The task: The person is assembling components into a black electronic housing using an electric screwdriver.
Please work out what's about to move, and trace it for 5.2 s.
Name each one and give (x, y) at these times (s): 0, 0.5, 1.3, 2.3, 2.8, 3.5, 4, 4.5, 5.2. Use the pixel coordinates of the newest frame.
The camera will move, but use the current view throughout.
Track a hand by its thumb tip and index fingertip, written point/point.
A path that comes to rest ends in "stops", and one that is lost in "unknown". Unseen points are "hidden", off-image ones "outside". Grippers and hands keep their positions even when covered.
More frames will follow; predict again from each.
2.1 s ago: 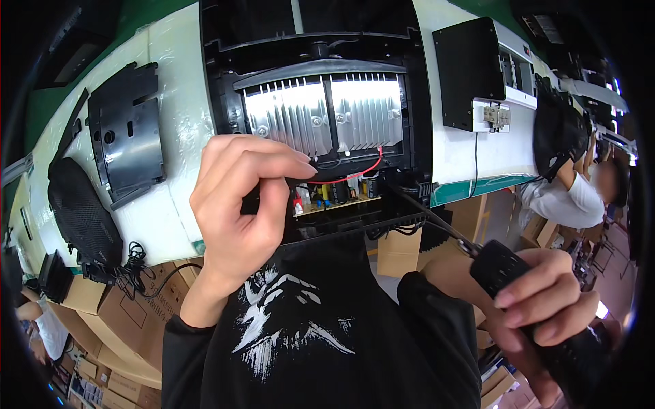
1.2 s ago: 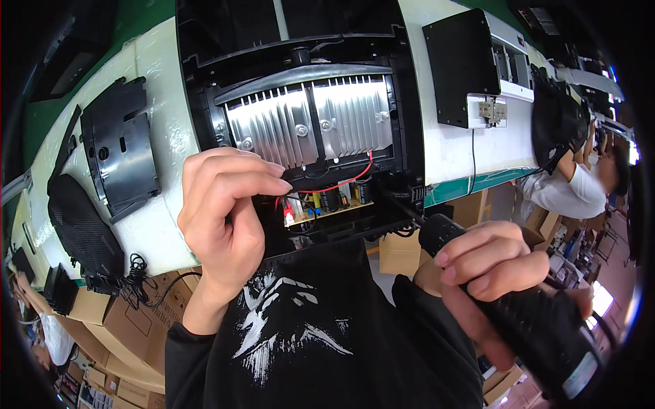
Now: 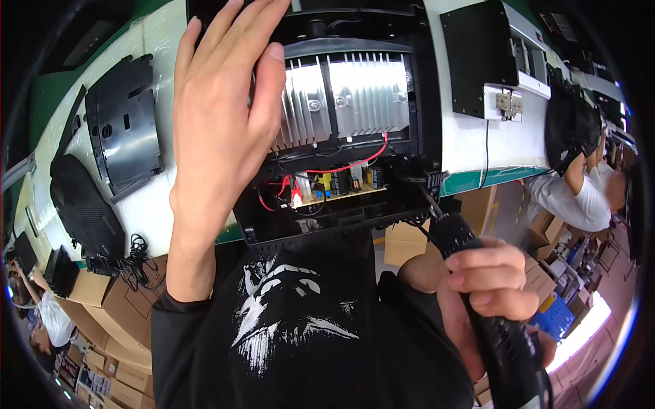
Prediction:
black electric screwdriver: (483, 297) (563, 333) (556, 242) (518, 141) (523, 133) (523, 133) (505, 132) (580, 247) (593, 228)
black electronic housing with heat sinks: (319, 43) (311, 44) (319, 40) (312, 41) (304, 47) (295, 43) (330, 55) (296, 56) (311, 52)
left hand: (287, 49)/(302, 2) (271, 58)/(285, 11) (274, 62)/(286, 16) outside unknown
right hand: (462, 393)/(560, 362) (558, 402)/(583, 363) (590, 261)/(597, 222) (528, 128)/(536, 135) (493, 212)/(483, 156) (502, 154)/(463, 126) (516, 105)/(521, 118) (607, 280)/(609, 239) (593, 307)/(603, 227)

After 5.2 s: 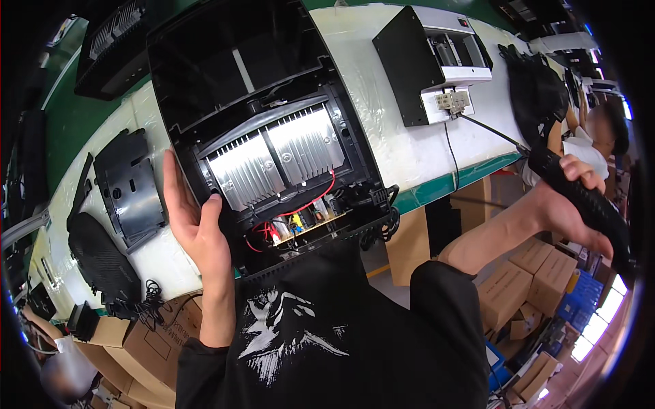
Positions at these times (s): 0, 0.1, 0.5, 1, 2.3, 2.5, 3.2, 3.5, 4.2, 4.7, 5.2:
black electric screwdriver: (573, 188) (571, 184) (551, 64) (607, 239) (469, 289) (465, 289) (466, 290) (590, 298) (583, 143) (560, 64) hidden
left hand: (213, 196)/(170, 151) (216, 203)/(173, 151) (213, 209)/(175, 149) (218, 208)/(182, 140) (219, 206)/(179, 142) (219, 207)/(179, 143) (218, 201)/(181, 141) (218, 209)/(180, 144) (220, 209)/(181, 142) (227, 191)/(192, 136) (230, 188)/(194, 135)

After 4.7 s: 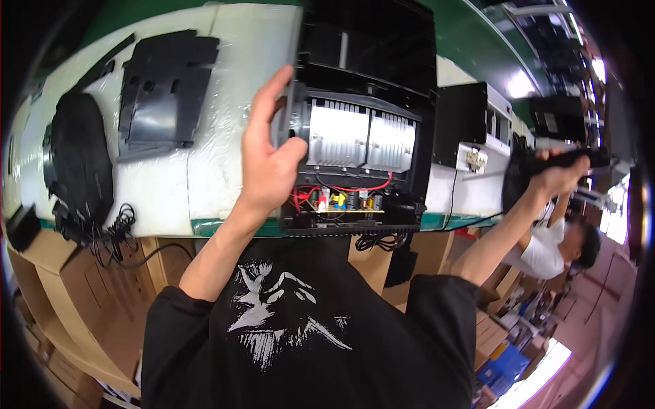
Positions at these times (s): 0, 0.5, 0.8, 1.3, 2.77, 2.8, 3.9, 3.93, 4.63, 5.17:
black electric screwdriver: (563, 161) (572, 343) (500, 346) (400, 319) (317, 293) (336, 296) (540, 257) (541, 253) (556, 128) (578, 221)
black electronic housing with heat sinks: (368, 100) (370, 98) (367, 98) (369, 99) (347, 92) (349, 91) (342, 164) (343, 161) (367, 137) (378, 142)
left hand: (295, 140)/(292, 72) (297, 139)/(294, 73) (294, 140)/(290, 76) (298, 143)/(296, 76) (305, 139)/(292, 73) (305, 139)/(292, 73) (312, 77)/(371, 84) (324, 74)/(379, 86) (423, 94)/(441, 110) (292, 214)/(248, 173)
right hand: (586, 162)/(572, 143) (569, 389)/(582, 376) unknown

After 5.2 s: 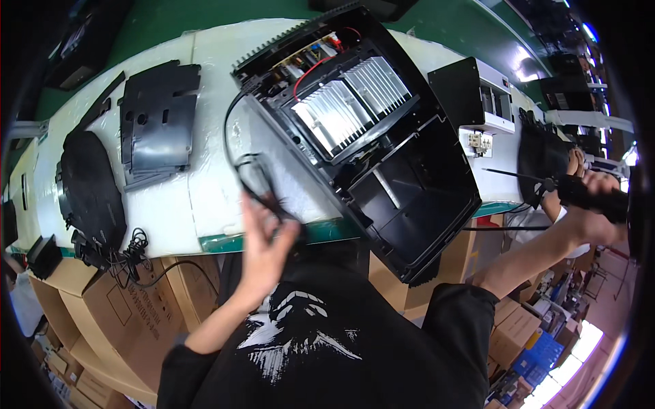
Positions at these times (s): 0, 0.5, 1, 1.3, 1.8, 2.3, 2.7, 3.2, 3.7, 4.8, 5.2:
black electric screwdriver: (596, 196) (610, 260) (595, 266) (584, 296) (562, 262) (509, 232) (501, 210) (491, 214) (487, 228) (569, 246) (572, 194)
black electronic housing with heat sinks: (370, 141) (379, 138) (337, 146) (328, 148) (332, 154) (323, 175) (320, 181) (324, 177) (332, 174) (321, 159) (316, 158)
left hand: (291, 224)/(247, 188) (392, 219)/(308, 171) (262, 202)/(241, 127) (248, 205)/(240, 136) (250, 219)/(237, 149) (242, 239)/(226, 174) (241, 241)/(221, 179) (243, 241)/(224, 177) (247, 246)/(233, 175) (247, 225)/(237, 155) (247, 227)/(232, 161)

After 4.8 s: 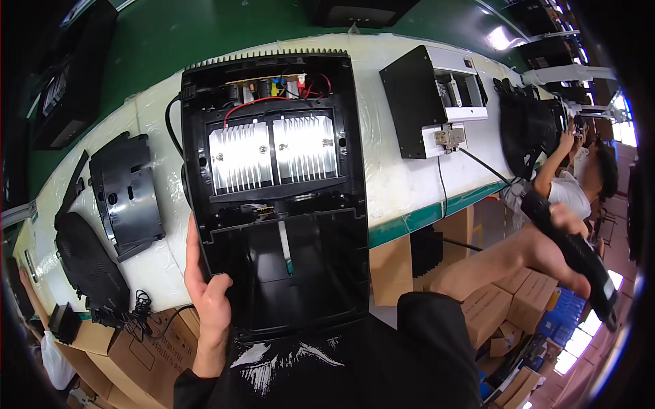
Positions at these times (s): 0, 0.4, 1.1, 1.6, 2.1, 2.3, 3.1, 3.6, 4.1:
black electric screwdriver: (565, 237) (563, 180) (608, 188) outside (250, 305) (182, 300) (179, 313) (179, 310) (177, 350)
black electronic housing with heat sinks: (278, 200) (274, 199) (291, 192) (284, 213) (284, 211) (285, 210) (270, 211) (256, 215) (262, 215)
left hand: (224, 281)/(199, 216) (224, 282)/(197, 222) (238, 269)/(213, 203) (244, 278)/(220, 213) (247, 278)/(221, 211) (248, 277)/(221, 211) (254, 274)/(221, 210) (256, 273)/(208, 211) (252, 271)/(213, 209)
right hand: (571, 305)/(580, 224) (597, 231)/(574, 157) unknown

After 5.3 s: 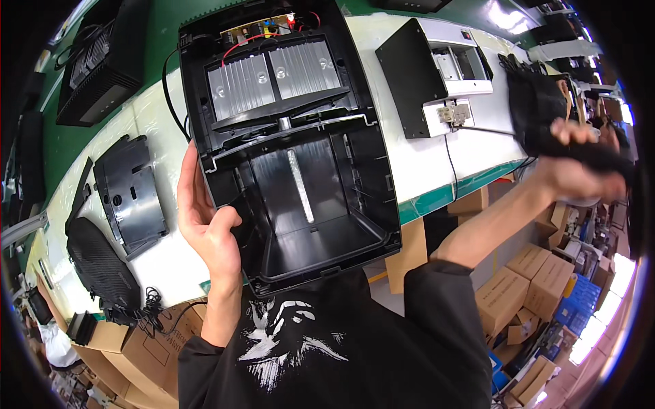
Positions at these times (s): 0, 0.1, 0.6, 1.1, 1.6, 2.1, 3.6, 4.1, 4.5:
black electric screwdriver: (578, 153) (563, 91) (574, 106) (566, 340) (508, 302) (485, 301) (572, 201) (546, 54) (586, 125)

